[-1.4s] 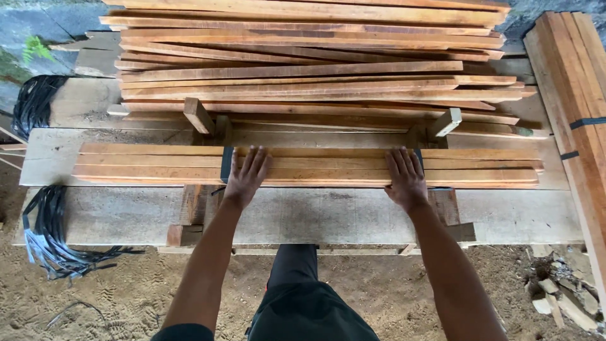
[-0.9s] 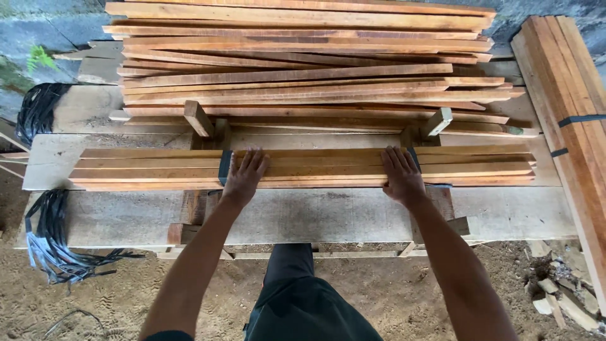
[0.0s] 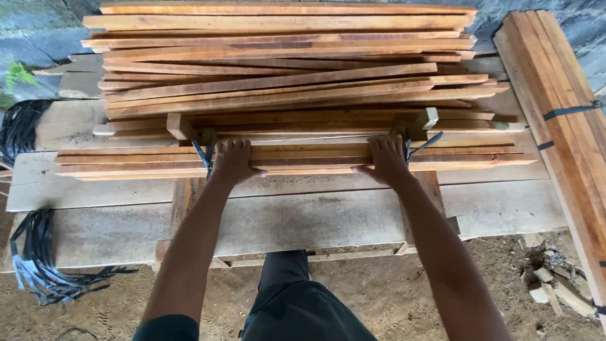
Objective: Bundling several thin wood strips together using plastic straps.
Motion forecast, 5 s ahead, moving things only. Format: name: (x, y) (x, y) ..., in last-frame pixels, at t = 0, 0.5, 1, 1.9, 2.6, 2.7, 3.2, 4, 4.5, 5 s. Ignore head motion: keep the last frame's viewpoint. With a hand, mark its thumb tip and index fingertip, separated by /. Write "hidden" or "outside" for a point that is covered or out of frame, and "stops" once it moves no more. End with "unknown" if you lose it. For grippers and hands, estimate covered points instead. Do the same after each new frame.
strapped bundle of thin wood strips: (297, 157) (295, 162) (301, 163) (295, 170) (296, 167) (297, 169) (295, 188) (291, 162) stops
left hand: (263, 174)/(247, 146) (263, 176)/(249, 146) (285, 182)/(283, 153) (271, 186)/(254, 162) (272, 185)/(253, 160) (273, 186)/(253, 161) (273, 205)/(254, 178) (262, 164)/(250, 149) stops
right hand: (358, 174)/(369, 141) (358, 170)/(364, 143) (304, 181)/(308, 150) (348, 181)/(361, 155) (348, 180)/(362, 151) (349, 182)/(364, 155) (351, 201)/(366, 174) (347, 162)/(360, 139) stops

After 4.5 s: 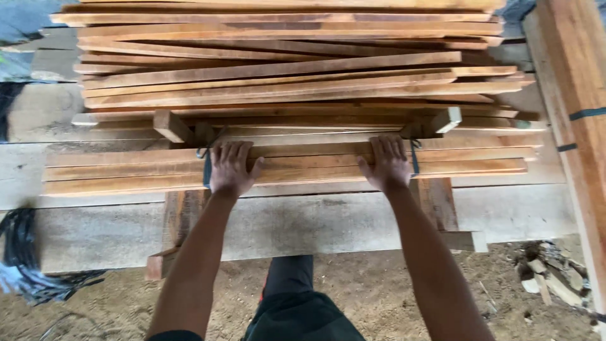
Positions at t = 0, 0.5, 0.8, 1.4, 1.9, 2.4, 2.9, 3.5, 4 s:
strapped bundle of thin wood strips: (292, 164) (296, 164) (293, 163) (298, 164) (301, 166) (301, 165) (294, 166) (285, 167) (308, 171)
left hand: (262, 159)/(251, 144) (261, 161)/(250, 146) (261, 160)/(249, 146) (261, 161)/(249, 147) (263, 161)/(249, 147) (263, 157)/(249, 147) (263, 160)/(251, 150) (256, 177)/(237, 158) (261, 184)/(243, 200)
right hand: (359, 159)/(371, 139) (359, 159)/(371, 142) (358, 157)/(371, 142) (360, 159)/(372, 144) (360, 160)/(371, 145) (361, 159)/(371, 143) (359, 162)/(371, 145) (336, 155)/(354, 149) (311, 149)/(324, 159)

